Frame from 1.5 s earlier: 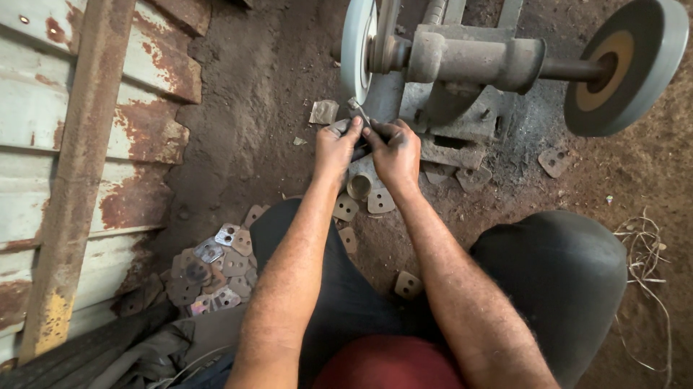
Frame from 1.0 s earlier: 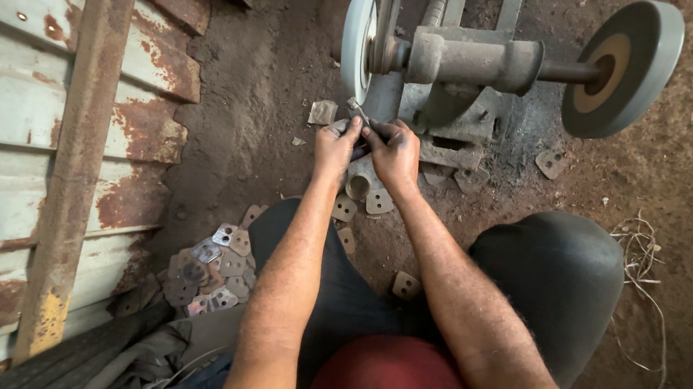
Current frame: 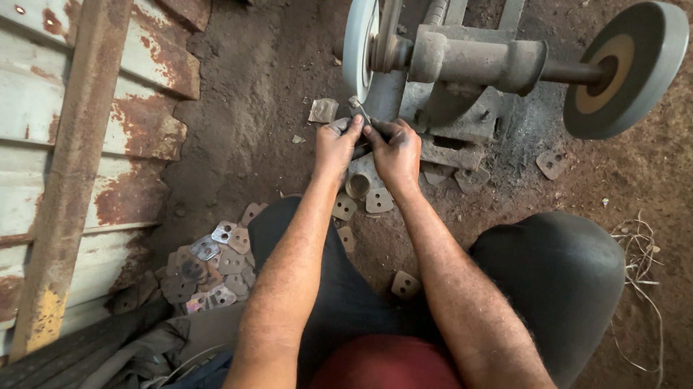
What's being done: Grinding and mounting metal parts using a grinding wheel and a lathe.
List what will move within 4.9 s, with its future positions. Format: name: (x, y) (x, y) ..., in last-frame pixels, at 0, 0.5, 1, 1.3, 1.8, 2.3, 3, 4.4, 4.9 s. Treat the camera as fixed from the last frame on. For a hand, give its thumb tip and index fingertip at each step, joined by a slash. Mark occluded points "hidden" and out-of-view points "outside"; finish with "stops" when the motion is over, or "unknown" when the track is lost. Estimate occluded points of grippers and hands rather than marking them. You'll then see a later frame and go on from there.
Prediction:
left hand: (359, 117)/(368, 123) (358, 118)/(366, 128) (353, 122)/(353, 120) (353, 124)/(355, 117) (353, 120)/(348, 119) (359, 115)/(365, 116) (362, 116)/(369, 123) (364, 116)/(369, 126) (359, 121)/(358, 120)
right hand: (366, 129)/(375, 120) (364, 133)/(373, 125) (354, 144)/(363, 137) (350, 144)/(362, 136) (351, 147)/(364, 130) (366, 133)/(376, 121) (369, 132)/(376, 123) (370, 130)/(376, 126) (362, 143)/(369, 132)

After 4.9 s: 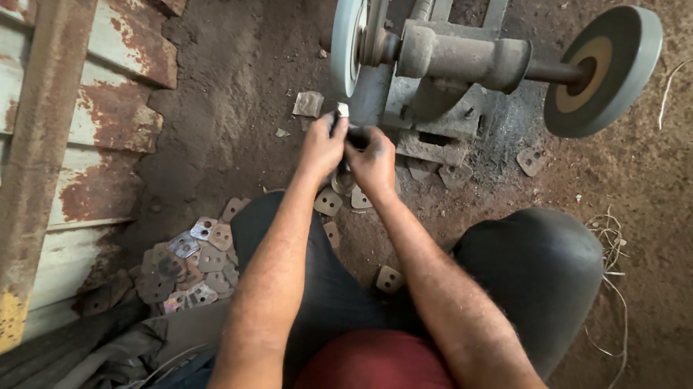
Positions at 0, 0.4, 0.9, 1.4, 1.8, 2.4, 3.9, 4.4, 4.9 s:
right hand: (349, 139)/(355, 128) (346, 131)/(345, 127) (346, 129)/(344, 129) (346, 138)/(355, 117) (354, 132)/(365, 117) (357, 133)/(365, 124) (348, 132)/(358, 124) stops

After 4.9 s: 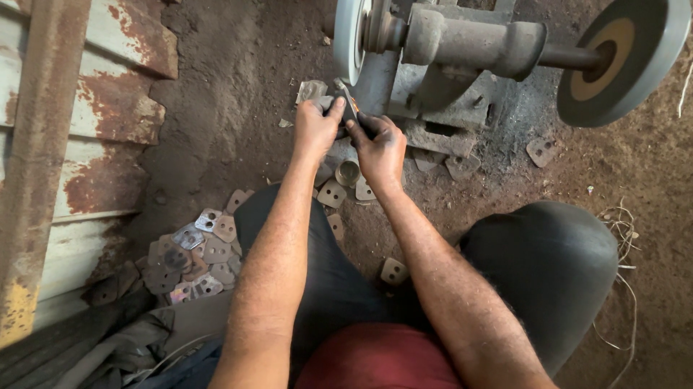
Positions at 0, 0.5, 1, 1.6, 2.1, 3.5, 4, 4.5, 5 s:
left hand: (343, 98)/(346, 111) (343, 99)/(343, 113) (348, 100)/(350, 112) (356, 112)/(350, 112) (353, 107)/(348, 112) (355, 99)/(360, 106) stops
right hand: (349, 122)/(359, 114) (350, 123)/(360, 114) (348, 127)/(359, 119) (345, 135)/(362, 126) (345, 132)/(358, 119) (361, 114)/(370, 104) (360, 114)/(369, 106) stops

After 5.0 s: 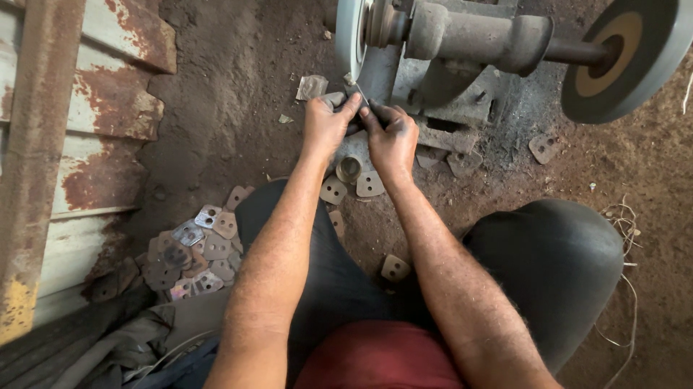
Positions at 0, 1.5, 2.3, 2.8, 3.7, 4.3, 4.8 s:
steel lathe tool bit: (362, 96) (349, 109) (347, 109) (346, 111) (338, 129) (353, 172) (345, 130)
left hand: (357, 95)/(363, 101) (340, 100)/(339, 104) (339, 98)/(340, 105) (340, 101)/(337, 110) (326, 116)/(322, 127) (324, 118)/(318, 126) (328, 113)/(326, 131)
right hand: (363, 111)/(371, 107) (348, 121)/(346, 121) (350, 116)/(348, 110) (349, 118)/(348, 114) (337, 150)/(345, 150) (362, 182)/(362, 182) (359, 139)/(363, 154)

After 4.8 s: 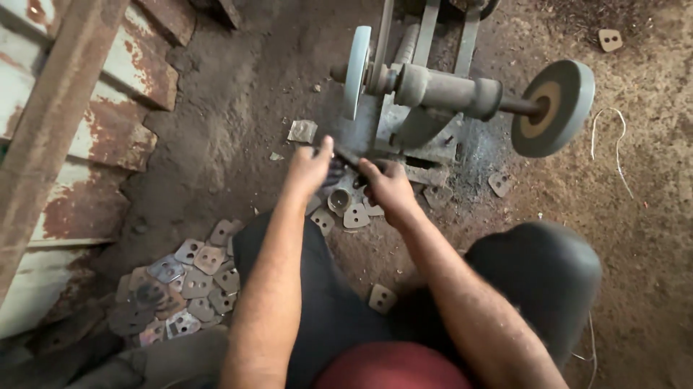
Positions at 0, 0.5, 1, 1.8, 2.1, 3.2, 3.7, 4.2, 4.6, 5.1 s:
steel lathe tool bit: (349, 158) (357, 146) (359, 138) (362, 132) stops
left hand: (333, 144)/(328, 161) (353, 139)/(359, 142) (354, 131)/(358, 139) (356, 130)/(361, 133) stops
right hand: (362, 165)/(363, 179) (350, 172)/(360, 167) (357, 152)/(364, 145) (364, 145)/(369, 137) (365, 144)/(370, 137) stops

